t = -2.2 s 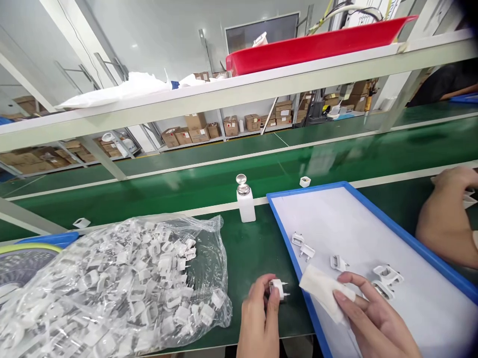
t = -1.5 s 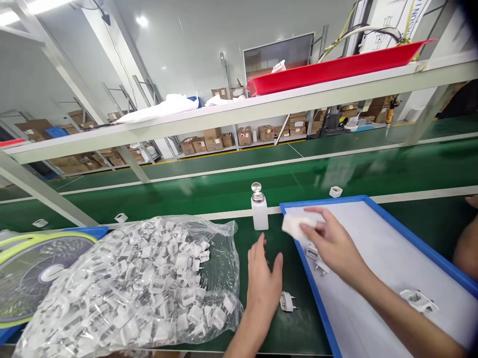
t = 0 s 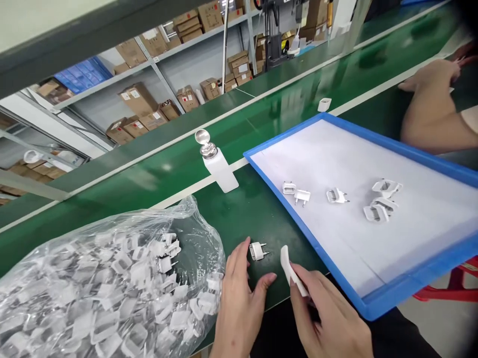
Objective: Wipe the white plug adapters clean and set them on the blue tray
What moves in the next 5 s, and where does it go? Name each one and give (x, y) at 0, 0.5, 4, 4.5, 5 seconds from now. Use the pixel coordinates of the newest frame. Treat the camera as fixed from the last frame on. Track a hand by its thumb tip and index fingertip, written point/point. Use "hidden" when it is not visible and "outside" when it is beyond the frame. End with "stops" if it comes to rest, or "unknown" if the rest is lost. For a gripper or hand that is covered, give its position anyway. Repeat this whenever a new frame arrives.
white wiping cloth: (291, 271) (267, 263) hidden hidden (327, 266)
white plug adapter: (257, 251) hidden (300, 337) (300, 340) (288, 296)
left hand: (260, 267)/(248, 239) (245, 267)/(262, 249) (291, 326)/(308, 314) (292, 327)/(310, 316) (265, 295)/(291, 281)
right hand: (299, 285)/(289, 264) (274, 279)/(261, 253) unknown

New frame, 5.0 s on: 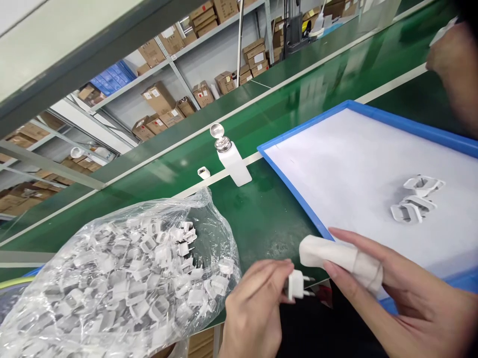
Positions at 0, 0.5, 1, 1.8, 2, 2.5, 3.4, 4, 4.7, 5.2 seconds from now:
white wiping cloth: (340, 261) (291, 261) (282, 259) (285, 260) (281, 255) (255, 215) (211, 145) (215, 145) (280, 257) (280, 256)
white plug adapter: (296, 285) (279, 268) (278, 267) (278, 270) (279, 268) (279, 270) (275, 273) (276, 271) stops
left hand: (273, 282)/(300, 271) (263, 272)/(288, 260) (265, 266)/(285, 255) (264, 267)/(283, 258) (264, 267)/(283, 259) (261, 271)/(281, 256) (261, 286)/(278, 265) (260, 287)/(279, 262) (260, 268)/(279, 257) (262, 266)/(279, 253)
right hand: (325, 275)/(333, 239) (296, 266)/(282, 258) (292, 272)/(279, 272) (298, 280)/(281, 280) (297, 277)/(280, 280) unknown

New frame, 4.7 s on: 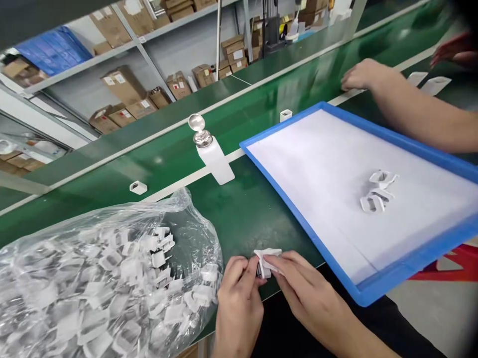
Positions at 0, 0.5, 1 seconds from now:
right hand: (281, 270)/(265, 255) (277, 285)/(262, 264) (279, 286)/(261, 270)

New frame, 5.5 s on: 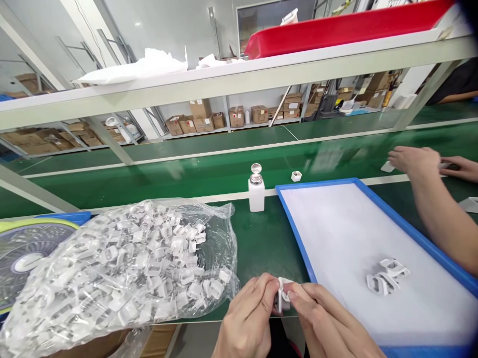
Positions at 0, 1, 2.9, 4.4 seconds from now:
white wiping cloth: (284, 289) (297, 303) (316, 277) (371, 284)
white plug adapter: (281, 302) (287, 315) (273, 272) (408, 230)
left hand: (266, 299)/(283, 282) (277, 305)/(298, 296) (272, 273)/(280, 271) (369, 273)/(355, 275)
right hand: (306, 319)/(286, 299) (329, 334)/(300, 315) (323, 280)/(330, 274) (396, 274)/(383, 262)

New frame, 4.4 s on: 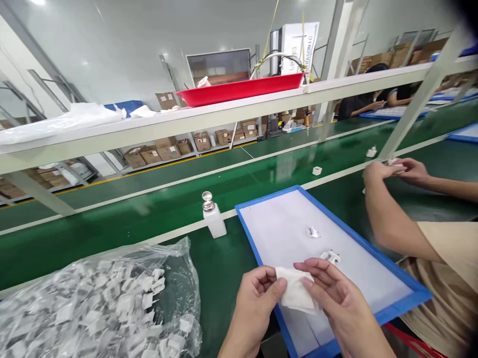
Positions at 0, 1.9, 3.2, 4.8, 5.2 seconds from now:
white wiping cloth: (296, 289) (249, 305) (208, 208) (210, 211) (208, 207)
white plug adapter: hidden (150, 289) (249, 289) stops
left hand: (291, 280)/(289, 284) (159, 297)/(167, 286) (246, 293)/(252, 280) (249, 297)/(247, 275) (251, 297)/(248, 276)
right hand: (306, 275)/(306, 265) (245, 298)/(242, 309) (213, 214)/(212, 209) (224, 205)/(218, 213) (222, 206)/(218, 213)

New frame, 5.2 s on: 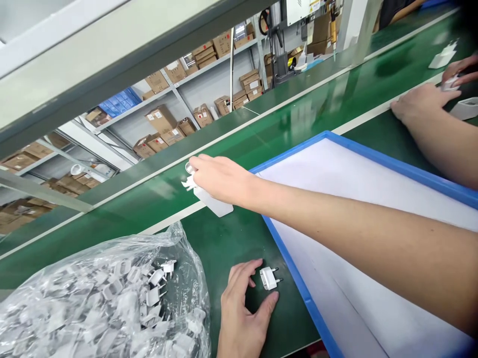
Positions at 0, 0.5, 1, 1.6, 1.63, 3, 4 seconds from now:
white wiping cloth: (190, 181) (202, 166) (195, 160) (195, 164) (194, 164) (200, 167) (198, 185)
left hand: (270, 290)/(264, 263) (270, 294)/(265, 268) (201, 218)/(201, 178) (200, 223)/(201, 182) (200, 223)/(201, 182) (200, 223)/(192, 182) (220, 197)/(215, 195)
right hand: (212, 177)/(208, 187) (199, 176)/(206, 178) (189, 160)/(200, 167) (187, 167)/(201, 169) (187, 167)/(201, 169) (193, 171)/(204, 168) (199, 195)/(197, 186)

